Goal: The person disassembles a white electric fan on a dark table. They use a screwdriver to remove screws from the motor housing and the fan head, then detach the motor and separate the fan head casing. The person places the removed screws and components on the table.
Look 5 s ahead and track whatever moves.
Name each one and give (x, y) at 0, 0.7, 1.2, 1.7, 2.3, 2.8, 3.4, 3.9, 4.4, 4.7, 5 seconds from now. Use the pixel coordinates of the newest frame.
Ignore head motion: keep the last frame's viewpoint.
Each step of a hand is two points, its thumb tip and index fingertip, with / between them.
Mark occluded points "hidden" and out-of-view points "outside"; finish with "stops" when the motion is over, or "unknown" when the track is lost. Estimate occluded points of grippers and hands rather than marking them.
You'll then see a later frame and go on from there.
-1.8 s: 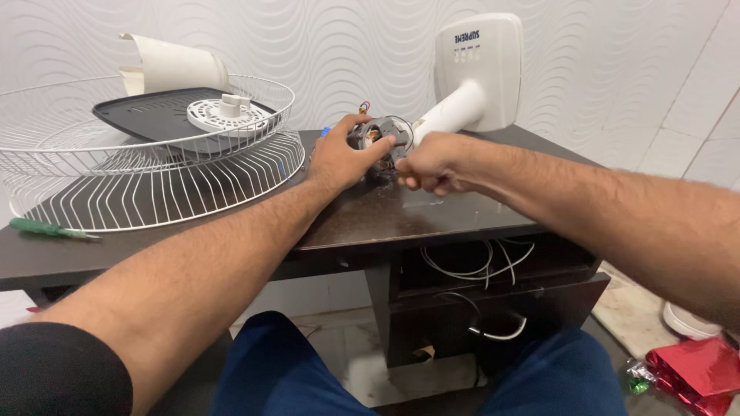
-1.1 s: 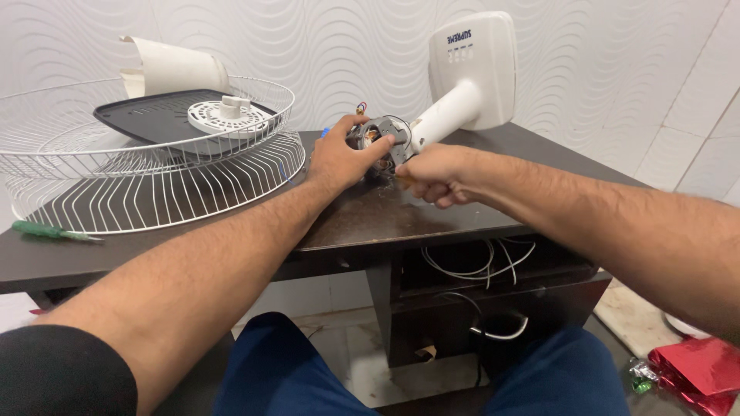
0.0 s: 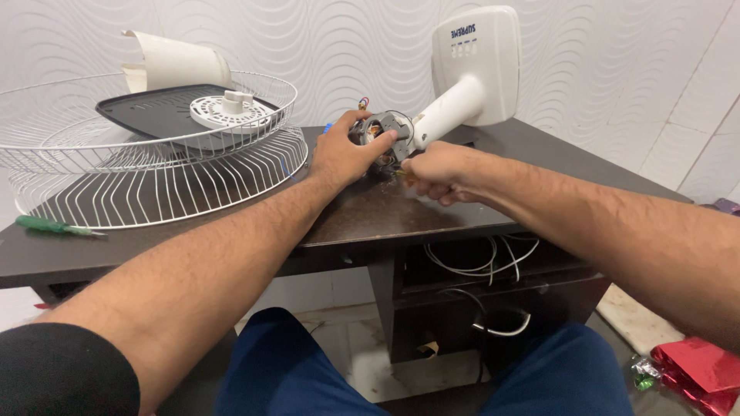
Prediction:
right hand: (400, 165)/(404, 186) (416, 168)/(412, 154) (411, 180)/(422, 182) (397, 164)/(412, 180) (405, 159)/(421, 180) (402, 161)/(414, 187) (392, 168)/(403, 190) (402, 163)/(415, 183) (404, 174)/(414, 162) (405, 164)/(415, 176) (402, 173)/(410, 161)

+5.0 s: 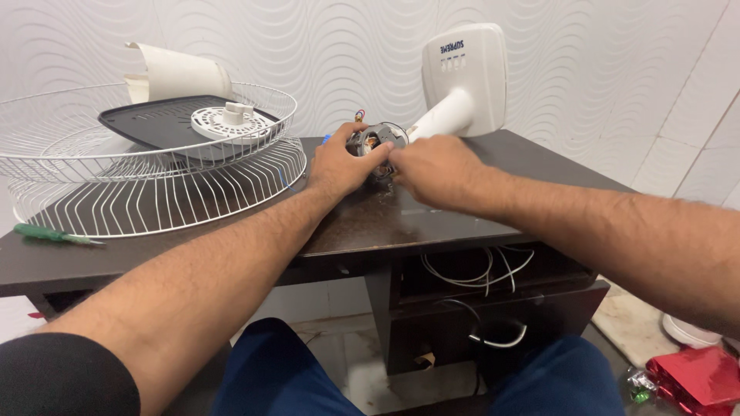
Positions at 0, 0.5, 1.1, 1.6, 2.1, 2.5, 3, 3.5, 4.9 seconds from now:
right hand: (401, 182)/(409, 170) (389, 177)/(397, 196) (397, 182)/(407, 182) (399, 191)/(409, 188) (403, 178)/(393, 177) (405, 185)/(393, 180) (400, 191)/(405, 173) (396, 180)/(399, 175) (412, 182)/(414, 177)

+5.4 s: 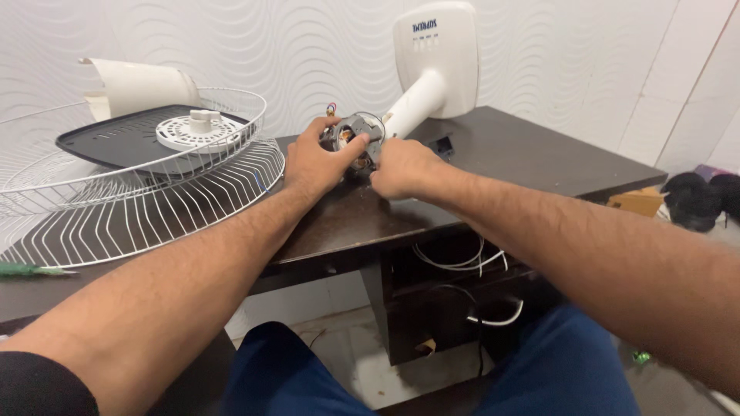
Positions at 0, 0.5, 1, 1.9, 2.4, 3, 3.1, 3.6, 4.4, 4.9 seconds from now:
yellow-handled screwdriver: hidden hidden (375, 172) (372, 175) (403, 140) (400, 140) (397, 134) (398, 133) (385, 130) (371, 148)
left hand: (366, 141)/(338, 125) (363, 138)/(333, 120) (362, 139)/(332, 124) (357, 141)/(330, 124) (350, 138)/(320, 117) (372, 167)/(341, 105) (373, 168)/(340, 108) (375, 169)/(335, 115) (365, 170)/(332, 121) (374, 169)/(328, 123)
right hand: (380, 178)/(393, 176) (379, 177)/(384, 178) (367, 170)/(367, 186) (362, 172)/(372, 179) (402, 144)/(398, 158) (408, 141)/(412, 139) (404, 136)/(409, 133) (405, 134)/(409, 131) (392, 137)/(394, 147) (377, 153)/(381, 147)

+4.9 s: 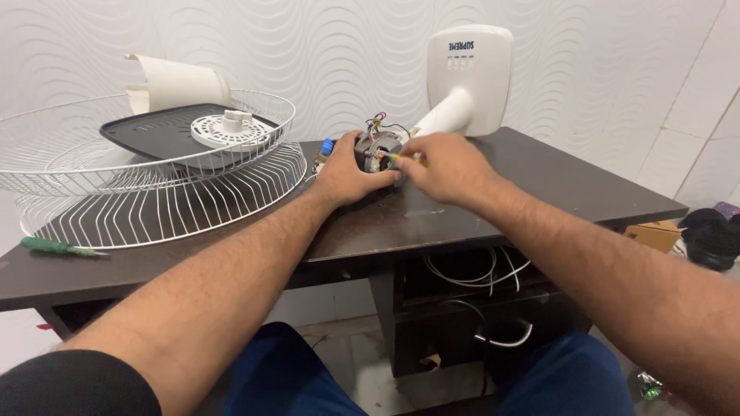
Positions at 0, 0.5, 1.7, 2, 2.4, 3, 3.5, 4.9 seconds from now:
right hand: (404, 164)/(407, 158) (403, 164)/(406, 163) (399, 166)/(401, 166) (399, 166)/(402, 166) (399, 166)/(402, 167) (401, 168)/(404, 168) (398, 166)/(413, 169) (383, 157)/(383, 170)

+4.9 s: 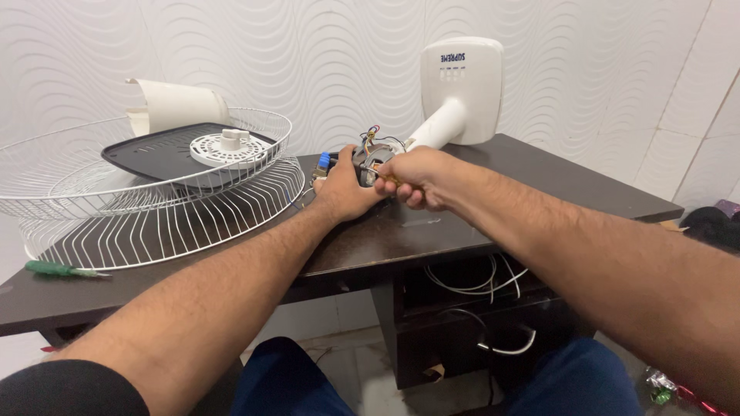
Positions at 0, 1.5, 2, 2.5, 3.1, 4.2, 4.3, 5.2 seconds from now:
left hand: (391, 192)/(351, 146) (383, 187)/(348, 146) (371, 160)/(353, 148) (365, 171)/(364, 138) (370, 176)/(370, 168) stops
right hand: (380, 172)/(379, 184) (379, 170)/(386, 175) (377, 168)/(381, 177) (383, 173)/(380, 174) (387, 183)/(391, 179) (391, 177)/(402, 173) (389, 171)/(399, 171) (380, 168)/(388, 179)

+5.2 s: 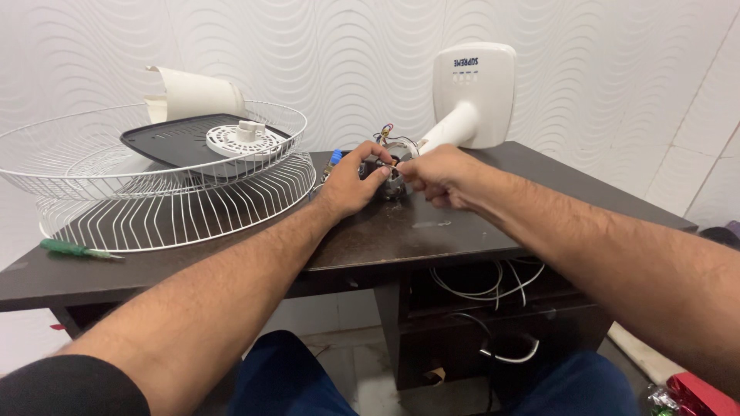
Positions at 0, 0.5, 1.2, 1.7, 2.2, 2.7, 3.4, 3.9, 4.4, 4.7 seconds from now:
yellow-handled screwdriver: (400, 169) (394, 166) (447, 180) (438, 184) (434, 186) (430, 182) (423, 175) (425, 175) (499, 156) (493, 156)
left hand: (387, 172)/(385, 161) (386, 173)/(383, 163) (411, 177)/(374, 137) (376, 147)/(365, 136) (386, 149)/(375, 135) (390, 152)/(375, 134) (393, 154)/(379, 137) (395, 155)/(377, 138) (403, 170)/(374, 135) (400, 180)/(368, 133)
right hand: (394, 166)/(401, 177) (400, 166)/(413, 171) (449, 179)/(449, 189) (437, 192)/(440, 184) (432, 191)/(433, 184) (432, 182)/(433, 179) (430, 180)/(442, 178) (429, 172)/(431, 189) (492, 159)/(497, 154) (491, 161)/(493, 154)

